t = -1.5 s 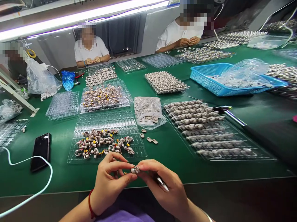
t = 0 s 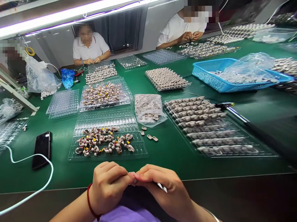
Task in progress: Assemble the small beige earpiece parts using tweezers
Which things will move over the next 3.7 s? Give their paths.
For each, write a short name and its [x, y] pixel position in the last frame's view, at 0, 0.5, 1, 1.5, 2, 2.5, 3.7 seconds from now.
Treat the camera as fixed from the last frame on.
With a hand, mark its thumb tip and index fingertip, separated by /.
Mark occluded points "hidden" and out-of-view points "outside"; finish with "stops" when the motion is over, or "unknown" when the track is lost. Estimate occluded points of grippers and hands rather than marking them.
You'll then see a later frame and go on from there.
small beige earpiece: [134, 179] [134, 171] [132, 166] [131, 168] [133, 167] [133, 170] [130, 169]
metal tweezers: [162, 187] [162, 176] [156, 176] [155, 171] [151, 171] [152, 167] [147, 164]
left hand: [131, 176]/[135, 180] [135, 175]/[134, 167] [133, 175]/[130, 166] [131, 174]/[132, 169] [131, 173]/[134, 168] [128, 173]/[136, 169] [126, 171]/[130, 167]
right hand: [137, 178]/[135, 186] [141, 166]/[136, 168] [135, 172]/[135, 174] [131, 174]/[131, 173] [137, 171]/[132, 172] [133, 172]/[135, 174] [127, 173]/[132, 173]

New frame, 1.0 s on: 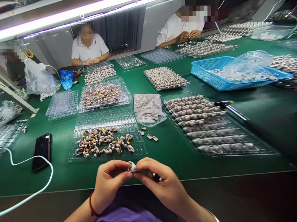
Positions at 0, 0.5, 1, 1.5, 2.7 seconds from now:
metal tweezers: [157, 177] [156, 172] [152, 172] [153, 168] [147, 165]
left hand: [133, 176]/[130, 167] [131, 175]/[132, 170] [131, 174]/[134, 169] [128, 174]/[136, 170] [126, 172]/[131, 168]
right hand: [135, 173]/[135, 175] [132, 175]/[132, 174] [137, 172]/[133, 173] [134, 173]/[135, 175] [128, 174]/[133, 174]

